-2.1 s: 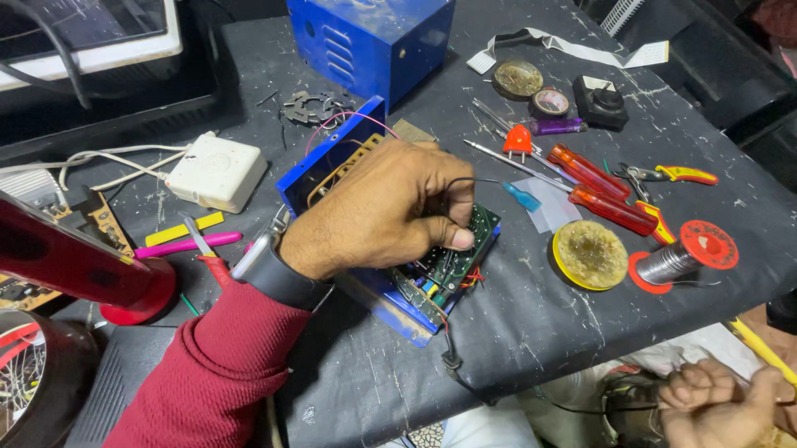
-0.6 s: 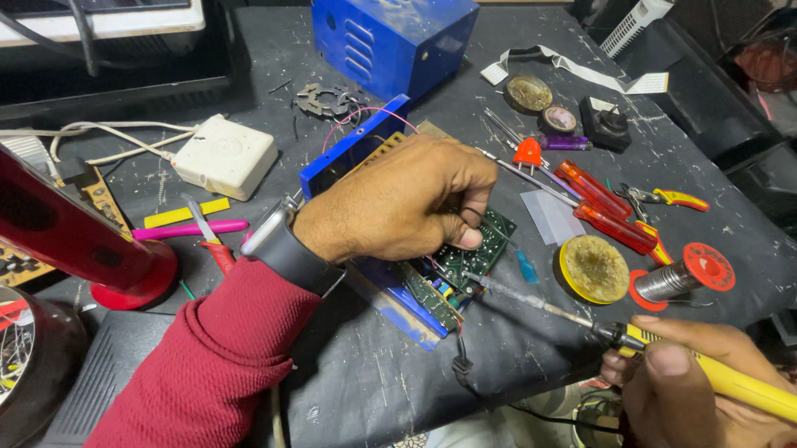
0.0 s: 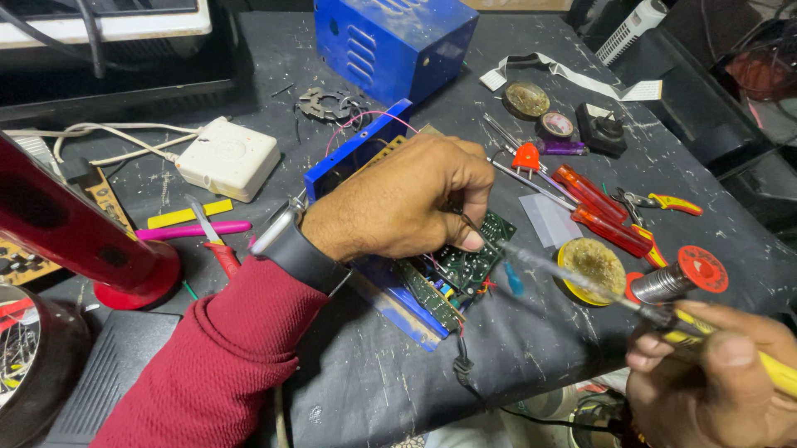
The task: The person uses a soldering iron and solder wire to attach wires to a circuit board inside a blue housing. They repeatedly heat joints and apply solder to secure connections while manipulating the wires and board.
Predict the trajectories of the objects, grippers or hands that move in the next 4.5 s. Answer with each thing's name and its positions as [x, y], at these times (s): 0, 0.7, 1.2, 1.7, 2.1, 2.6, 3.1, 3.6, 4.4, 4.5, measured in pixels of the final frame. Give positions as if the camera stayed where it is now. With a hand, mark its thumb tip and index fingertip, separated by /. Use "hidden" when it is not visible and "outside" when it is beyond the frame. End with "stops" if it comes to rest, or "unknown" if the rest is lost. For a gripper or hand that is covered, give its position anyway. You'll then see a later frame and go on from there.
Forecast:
yellow soldering iron: [685, 329] [583, 110] [702, 89] [780, 173] [766, 243] [752, 414] [717, 385] [660, 359] [661, 361] [661, 366]
black wire with blue connector: [486, 234] [455, 228] [438, 224] [458, 238] [472, 249] [468, 254] [408, 234] [420, 253] [466, 289] [465, 291]
right hand: [672, 333]/[694, 323] [495, 151]/[567, 79] [607, 126]/[696, 70] [690, 213]/[757, 171] [773, 405]/[749, 368] [763, 434]/[751, 395] [716, 416]/[706, 375] [672, 363]/[664, 329] [671, 376]/[665, 329] [665, 388]/[660, 338]

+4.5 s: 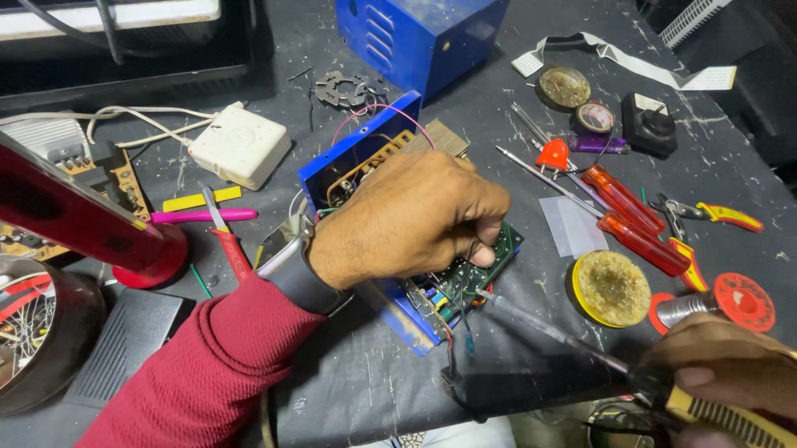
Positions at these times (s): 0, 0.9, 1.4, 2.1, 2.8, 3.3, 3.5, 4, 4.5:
yellow soldering iron: [677, 398] [683, 392] [680, 396] [675, 399] outside outside [792, 380] [782, 362] outside
black wire with blue connector: [462, 299] [523, 268] [524, 268] [521, 269] [504, 281] [443, 272] [446, 271] [460, 285] [503, 268]
green circuit board: [471, 273] [480, 271] [481, 271] [480, 272] [472, 270] [458, 260] [458, 263] [460, 267] [472, 269]
left hand: [494, 257]/[475, 232] [503, 252]/[490, 228] [504, 252]/[490, 227] [503, 252]/[489, 229] [494, 243]/[480, 227] [483, 247]/[463, 227] [484, 243]/[465, 227] [488, 244]/[467, 226] [492, 240]/[480, 226]
right hand: [678, 421]/[680, 368] [685, 418]/[694, 379] [685, 426]/[688, 386] [684, 433]/[683, 384] outside outside outside outside/[792, 375] outside

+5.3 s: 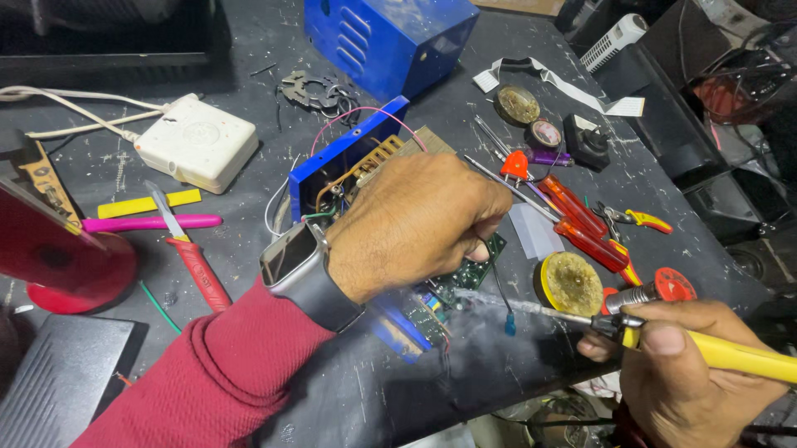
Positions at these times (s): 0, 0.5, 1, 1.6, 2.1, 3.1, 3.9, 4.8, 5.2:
yellow soldering iron: [633, 332] [632, 353] [623, 380] [608, 406] [611, 406] [608, 408] [605, 403] [611, 395] [609, 396]
black wire with blue connector: [496, 274] [494, 273] [496, 270] [494, 276] [543, 249] [548, 168] [545, 174] [521, 166] [521, 166]
left hand: [489, 257]/[467, 234] [487, 253]/[470, 234] [491, 250]/[475, 227] [489, 246]/[480, 226] [491, 248]/[486, 220] [490, 242]/[494, 195] [490, 247]/[479, 212] stops
right hand: [662, 324]/[640, 326] [659, 365]/[652, 350] [632, 398]/[627, 362] [611, 436]/[614, 385] [611, 432]/[618, 384] [602, 434]/[609, 384] [604, 424]/[614, 379] [616, 417]/[612, 366] [611, 415]/[617, 371]

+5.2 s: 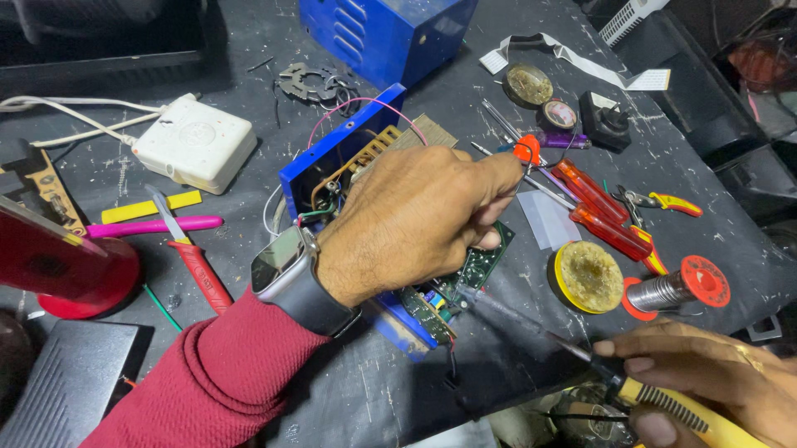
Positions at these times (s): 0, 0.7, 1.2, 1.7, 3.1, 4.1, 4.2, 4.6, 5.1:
yellow soldering iron: [630, 391] [621, 393] [725, 390] [614, 274] [562, 241] [628, 177] [624, 164] [606, 162] [677, 194]
black wire with blue connector: [528, 152] [538, 152] [549, 198] [508, 159] [546, 182] [514, 201] [514, 204] [528, 174] [525, 206]
left hand: [498, 235]/[483, 207] [482, 222]/[472, 213] [482, 209]/[468, 195] [483, 205]/[463, 190] [492, 208]/[469, 191] [507, 222]/[484, 200] [511, 228]/[482, 201] [476, 277]/[477, 229] [480, 267]/[485, 242]
right hand: [631, 411]/[639, 365] [638, 410]/[644, 365] [687, 377]/[732, 363] [502, 312]/[621, 274] [465, 292]/[559, 235] [534, 224]/[638, 167] [537, 197]/[630, 148] [522, 181]/[605, 148] [576, 210]/[681, 194]

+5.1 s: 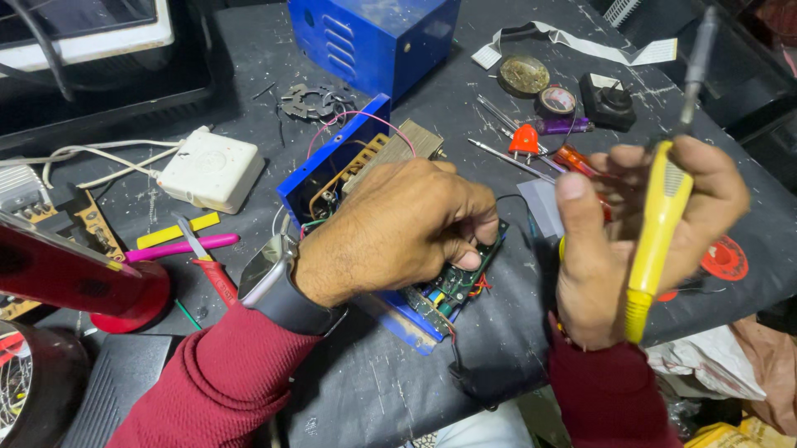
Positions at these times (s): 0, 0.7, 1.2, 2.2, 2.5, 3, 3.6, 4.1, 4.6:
yellow soldering iron: [670, 168] [716, 379] [643, 342] [649, 373] [697, 384] outside [762, 320] [767, 322] [764, 313]
black wire with blue connector: [517, 197] [517, 190] [517, 189] [514, 188] [511, 188] [490, 192] stops
green circuit board: [461, 270] [460, 270] [460, 269] [459, 270] [457, 267] [431, 256] [435, 259] stops
left hand: [479, 260]/[482, 235] [476, 262]/[476, 238] [478, 263]/[476, 238] [476, 264]/[474, 239] [472, 261]/[467, 237] [434, 270]/[426, 244] [434, 270]/[430, 250] stops
right hand: [570, 195]/[674, 168] [697, 370]/[694, 333] [659, 354]/[647, 325] [652, 394]/[641, 338] [703, 410]/[687, 348] outside [767, 318]/[775, 315] [767, 320]/[777, 325] [765, 309]/[765, 312]

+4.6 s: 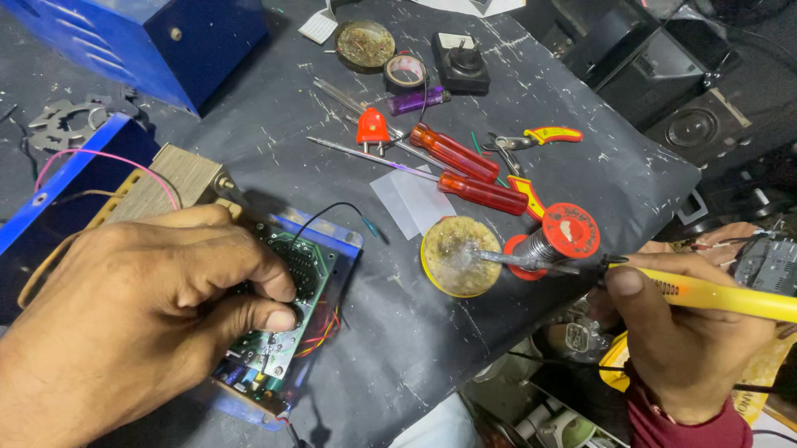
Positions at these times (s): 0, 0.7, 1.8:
yellow soldering iron: [625, 271] [699, 269] [518, 307]
green circuit board: [280, 301] [294, 317] [297, 315]
left hand: [283, 322]/[270, 295] [305, 306]/[292, 279] [319, 305]/[304, 279]
right hand: [625, 268]/[627, 269] [731, 276]/[679, 282] [532, 308]/[529, 281]

